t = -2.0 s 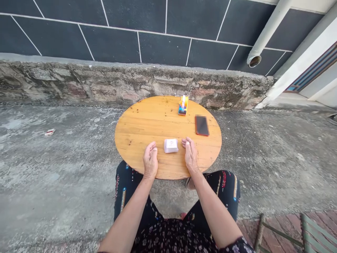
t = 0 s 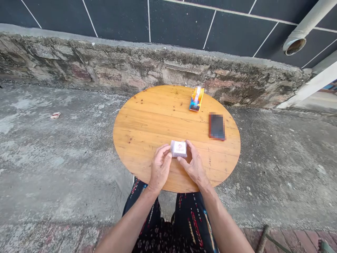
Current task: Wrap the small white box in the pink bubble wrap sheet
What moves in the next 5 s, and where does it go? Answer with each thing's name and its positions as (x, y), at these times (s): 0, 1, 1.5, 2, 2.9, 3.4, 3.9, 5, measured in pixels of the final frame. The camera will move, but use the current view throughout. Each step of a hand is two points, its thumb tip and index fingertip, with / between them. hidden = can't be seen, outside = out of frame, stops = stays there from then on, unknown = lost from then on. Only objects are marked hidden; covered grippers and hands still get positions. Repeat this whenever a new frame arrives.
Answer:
small white box: (179, 148) (181, 156) (181, 157) (181, 157) (180, 155) (180, 160) (181, 163) (179, 163)
pink bubble wrap sheet: (179, 149) (181, 156) (181, 157) (180, 156) (179, 154) (180, 159) (181, 163) (179, 163)
left hand: (170, 153)/(171, 147) (176, 165)/(175, 144) (178, 163)/(170, 144) (178, 159)/(174, 146) (179, 157)/(175, 147) (177, 159)/(175, 147) (174, 167)/(175, 148) (173, 168)/(176, 147)
right hand: (179, 157)/(186, 141) (188, 167)/(190, 150) (189, 162)/(190, 150) (185, 161)/(183, 154) (186, 155)/(182, 154) (191, 161)/(189, 154) (198, 164)/(191, 161) (186, 163)/(179, 165)

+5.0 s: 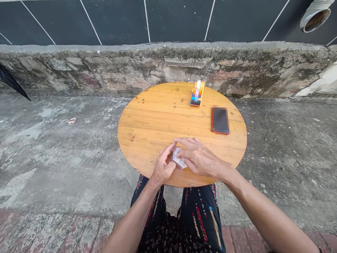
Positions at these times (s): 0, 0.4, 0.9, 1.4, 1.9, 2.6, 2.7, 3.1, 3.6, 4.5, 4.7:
left hand: (173, 163)/(176, 143) (174, 163)/(176, 143) (174, 162)/(179, 146) (175, 162)/(178, 146) (175, 162)/(178, 146) (179, 163)/(179, 147) (179, 163)/(179, 147) (180, 164)/(180, 148) stops
right hand: (185, 158)/(178, 160) (182, 158)/(178, 161) (183, 156)/(179, 161) (182, 158)/(180, 165) (184, 158)/(182, 164) (188, 159)/(184, 162) (191, 160)/(187, 160) (184, 167)/(185, 163) (184, 166)/(184, 164) (182, 168)/(182, 165) (182, 166)/(182, 167)

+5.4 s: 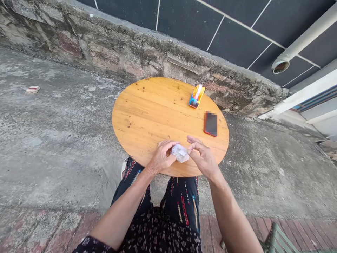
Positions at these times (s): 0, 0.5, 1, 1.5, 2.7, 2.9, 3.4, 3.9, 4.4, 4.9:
small white box: (180, 153) (180, 154) (182, 155) (180, 155) (177, 160) (178, 158) (179, 157) (177, 158) (180, 146) (180, 146)
pink bubble wrap sheet: (180, 153) (183, 150) (187, 148) (186, 145) (188, 152) (189, 151) (185, 147) (182, 146) (183, 135) (183, 139)
small strip of clear tape: hidden hidden (192, 135) hidden (190, 129) hidden hidden hidden hidden (187, 117)
left hand: (174, 155)/(181, 145) (174, 156)/(179, 139) (184, 142)/(185, 140) (183, 136)/(184, 138) (190, 140)/(188, 139) (183, 136)/(183, 139) (173, 128)/(173, 128) (169, 125)/(165, 126) (170, 119)/(165, 120) (169, 119)/(165, 119)
right hand: (187, 151)/(188, 154) (195, 138)/(195, 140) (195, 133)/(194, 135) unknown

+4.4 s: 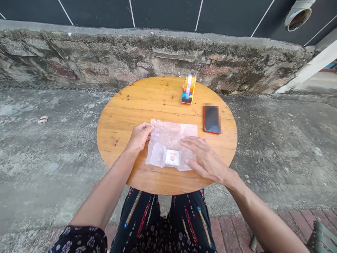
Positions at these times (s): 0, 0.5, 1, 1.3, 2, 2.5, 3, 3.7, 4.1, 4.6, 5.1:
pink bubble wrap sheet: (172, 145) (172, 151) (174, 157) (175, 156) (173, 154) (173, 153) (175, 152) (176, 151) (176, 152) stops
small strip of clear tape: hidden (175, 121) (175, 121) (175, 121) (176, 120) (175, 120) (177, 119) (181, 120) (186, 115) (182, 116) (181, 117)
left hand: (156, 128)/(151, 130) (155, 128)/(152, 129) (169, 119)/(163, 111) (167, 127)/(168, 121) (167, 128)/(170, 122) (169, 127)/(170, 129) (170, 128)/(174, 130) (174, 132)/(177, 134) (174, 129)/(176, 127) (176, 128)/(176, 128) (176, 128)/(176, 124)
right hand: (187, 159)/(181, 144) (179, 192)/(179, 190) (191, 147)/(187, 145) (183, 121)/(183, 118) (176, 119)/(177, 122) (178, 118)/(179, 122) (179, 118)/(180, 122) (183, 115)/(184, 120) (189, 111)/(188, 116) (184, 113)/(184, 117) (183, 113)/(183, 118)

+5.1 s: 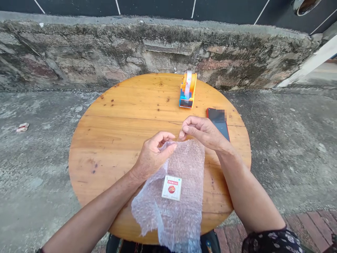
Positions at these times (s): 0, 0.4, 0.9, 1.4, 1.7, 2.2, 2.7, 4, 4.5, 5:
small strip of clear tape: (181, 136) (181, 138) (180, 138) (179, 139) (178, 140) (177, 140) (175, 134) (173, 136) (172, 135) hidden
left hand: (174, 145)/(174, 139) (174, 145)/(175, 137) (175, 145)/(176, 137) (174, 145)/(176, 141) (174, 144)/(175, 143) (173, 145)/(173, 147) (173, 143)/(171, 145) (174, 144)/(172, 147) (169, 141)/(169, 142) (173, 143)/(170, 145)
right hand: (184, 128)/(184, 133) (183, 130)/(182, 135) (182, 131)/(181, 135) (181, 132)/(182, 136) (181, 133)/(181, 137) (179, 134)/(176, 134) (189, 120)/(180, 124) (175, 144)/(176, 144) (176, 145)/(178, 145) (173, 145)/(176, 144)

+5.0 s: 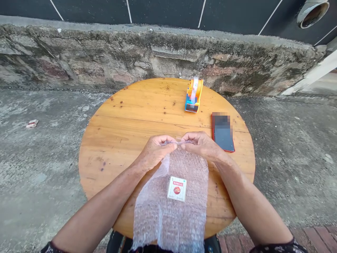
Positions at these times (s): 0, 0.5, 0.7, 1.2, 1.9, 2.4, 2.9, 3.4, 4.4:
pink bubble wrap sheet: (174, 195) (174, 195) (174, 195) (174, 195) (174, 195) (173, 194) (173, 195) (174, 194) (173, 181)
small strip of clear tape: hidden hidden hidden hidden (177, 134) (178, 137) (178, 133) (178, 130) (176, 126)
left hand: (179, 146)/(176, 147) (179, 142)/(178, 143) (178, 140)/(177, 144) (177, 140)/(176, 144) (174, 142)/(177, 143) (177, 144)/(178, 145) (177, 146)/(177, 143) (175, 145)/(175, 141) (158, 134)/(159, 130)
right hand: (179, 147)/(182, 147) (180, 148)/(182, 148) (179, 148)/(182, 148) (180, 148)/(182, 149) (180, 146)/(183, 148) (180, 146)/(183, 148) (179, 145)/(184, 147) (177, 144)/(180, 146) (192, 135)/(194, 135)

